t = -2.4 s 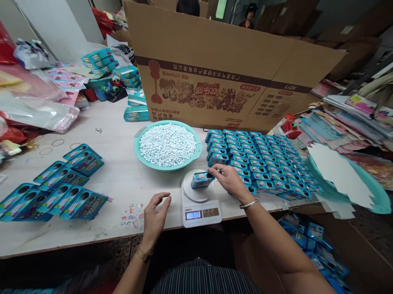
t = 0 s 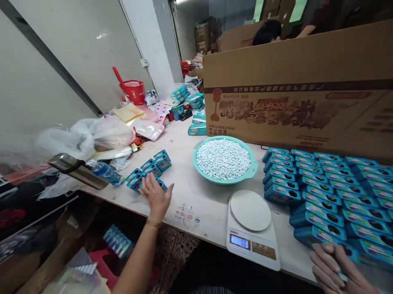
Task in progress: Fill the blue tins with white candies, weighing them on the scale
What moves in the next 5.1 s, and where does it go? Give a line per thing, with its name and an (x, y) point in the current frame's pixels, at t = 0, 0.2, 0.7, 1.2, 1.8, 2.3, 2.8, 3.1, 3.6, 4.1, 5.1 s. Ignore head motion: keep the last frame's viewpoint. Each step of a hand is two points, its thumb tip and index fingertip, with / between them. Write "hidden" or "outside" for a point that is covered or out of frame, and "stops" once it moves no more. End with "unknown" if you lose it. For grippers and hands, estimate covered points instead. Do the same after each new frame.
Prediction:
blue candy tin: (161, 186) (161, 192) (212, 202) (258, 204) (258, 204) (262, 203) (262, 203) (258, 204) stops
handful of white candies: (343, 278) (317, 260) (313, 248) (334, 248) (312, 215) (292, 200) (302, 199) (333, 214) (303, 198) (288, 194) hidden
left hand: (173, 183)/(152, 173) (165, 194)/(156, 182) (211, 206)/(213, 195) (248, 200)/(236, 173) (233, 203)/(226, 185) (267, 216)/(266, 192) (270, 213)/(267, 194) (242, 201)/(236, 184) (243, 205)/(238, 189) (247, 209)/(243, 191) (244, 205)/(239, 188)
right hand: (330, 243)/(330, 254) (302, 227)/(305, 239) (310, 225)/(304, 232) (336, 225)/(337, 233) (316, 196)/(314, 203) (301, 180)/(294, 190) (307, 181)/(303, 193) (337, 193)/(338, 205) (309, 179)/(303, 193) (293, 177)/(284, 189) (344, 199)/(349, 210)

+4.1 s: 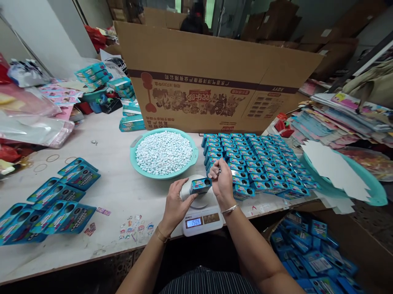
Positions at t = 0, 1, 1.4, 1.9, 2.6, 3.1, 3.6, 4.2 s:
blue candy tin: (200, 185) (201, 186) (207, 184) (225, 173) (222, 176) stops
blue candy tin: (77, 219) (77, 219) (77, 219) (77, 219) (72, 219) (71, 219) (185, 191) (200, 187)
handful of white candies: (219, 170) hidden hidden hidden hidden hidden (238, 192) (227, 179)
left hand: (194, 193)/(189, 179) (191, 191)/(184, 177) (206, 188)/(208, 178) (223, 178)/(228, 167) (76, 220)/(48, 214) (77, 221)/(63, 215) (186, 195)/(184, 185) (162, 200)/(150, 188)
right hand: (220, 155)/(216, 166) (246, 161)/(249, 168) (268, 181)/(271, 186) (274, 179)/(277, 189) (237, 182)/(246, 185) (240, 184)/(246, 189) (233, 178)/(237, 185) (228, 166)/(229, 172)

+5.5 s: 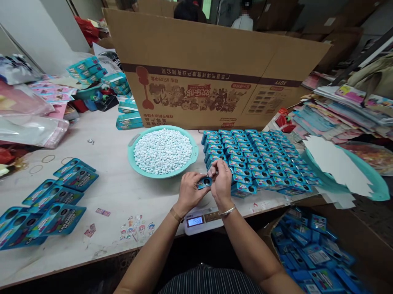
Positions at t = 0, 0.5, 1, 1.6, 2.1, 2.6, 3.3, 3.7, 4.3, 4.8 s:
handful of white candies: (216, 171) (257, 198) (242, 185) (217, 174) hidden hidden hidden hidden hidden hidden
handful of white candies: hidden hidden hidden hidden hidden hidden (182, 135) (202, 144) (215, 167) (260, 172)
left hand: (210, 186)/(208, 176) (184, 200)/(179, 189) (184, 205)/(178, 195) (212, 185)/(209, 175) (210, 186)/(203, 169) (141, 210)/(134, 204) (142, 208)/(137, 203) (156, 207)/(150, 199) (209, 186)/(207, 178) (181, 194)/(172, 179)
right hand: (220, 157)/(214, 166) (258, 185)/(257, 192) (242, 179)/(243, 177) (221, 162)/(217, 168) (222, 157)/(219, 160) (159, 155)/(162, 145) (175, 129)/(179, 130) (197, 131)/(199, 137) (215, 153)/(213, 162) (256, 161)/(262, 168)

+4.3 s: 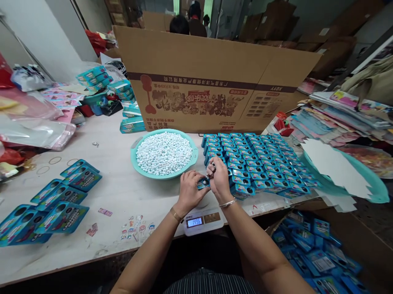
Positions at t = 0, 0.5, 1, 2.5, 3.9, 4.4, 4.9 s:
blue candy tin: (203, 183) (200, 187) (200, 187) (232, 187) (220, 181) stops
blue candy tin: (68, 217) (68, 217) (68, 217) (68, 217) (64, 215) (133, 201) (186, 186)
handful of white candies: (213, 167) (256, 172) (260, 183) hidden hidden (213, 200) (222, 192)
left hand: (207, 187)/(206, 179) (180, 194)/(172, 180) (179, 201)/(173, 190) (223, 190)/(227, 181) (71, 213)/(43, 213) (129, 205)/(125, 192) (176, 187)/(167, 169)
right hand: (213, 155)/(211, 163) (252, 162)/(258, 168) (255, 172)/(261, 179) (240, 199)/(240, 202) unknown

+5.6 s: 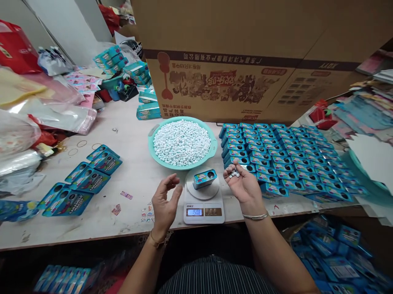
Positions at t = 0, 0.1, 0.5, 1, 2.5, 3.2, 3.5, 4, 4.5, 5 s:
blue candy tin: (204, 178) (204, 178) (208, 177) (210, 175) (230, 188) (248, 189) stops
blue candy tin: (107, 163) (107, 163) (107, 163) (107, 163) (107, 163) (108, 162) (108, 162) (144, 183) (147, 192) (150, 202)
blue candy tin: (100, 153) (100, 153) (100, 153) (100, 153) (100, 153) (100, 153) (107, 152) (142, 174) (143, 181) (144, 189)
handful of white candies: (235, 173) (233, 171) (226, 166) (222, 162) (281, 193) hidden hidden hidden hidden (222, 186)
left hand: (180, 186)/(175, 175) (187, 185)/(182, 174) (213, 183)/(208, 165) (214, 179)/(212, 166) (225, 192)/(231, 183) (118, 153)/(83, 142) (114, 164)/(97, 148) (144, 187)/(139, 169) unknown
right hand: (234, 164)/(237, 162) (232, 162)/(236, 161) (226, 155)/(228, 156) (224, 154)/(225, 154) (277, 179)/(277, 179) (272, 184)/(277, 184) (240, 174)/(240, 174) (191, 175)/(188, 183) (206, 175)/(203, 177) (218, 178)/(220, 179)

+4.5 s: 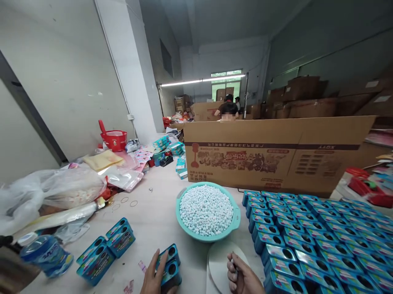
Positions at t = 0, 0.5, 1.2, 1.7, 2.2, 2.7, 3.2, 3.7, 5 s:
blue candy tin: (167, 265) (168, 281) (230, 258) (228, 259) (228, 259) (231, 258) (232, 255) (227, 258) (225, 257)
blue candy tin: (166, 248) (166, 258) (169, 257) stops
handful of white candies: hidden (252, 274) (262, 268) (276, 269) (271, 267) (245, 246) (239, 237) (271, 248) hidden
right hand: (231, 252)/(228, 257) (246, 259)/(249, 263) (259, 254)/(261, 256) (274, 259)/(274, 257) (267, 266)/(268, 254) (246, 236)/(246, 232) (243, 230)/(242, 228) (271, 242)/(271, 237) (240, 246)/(234, 232)

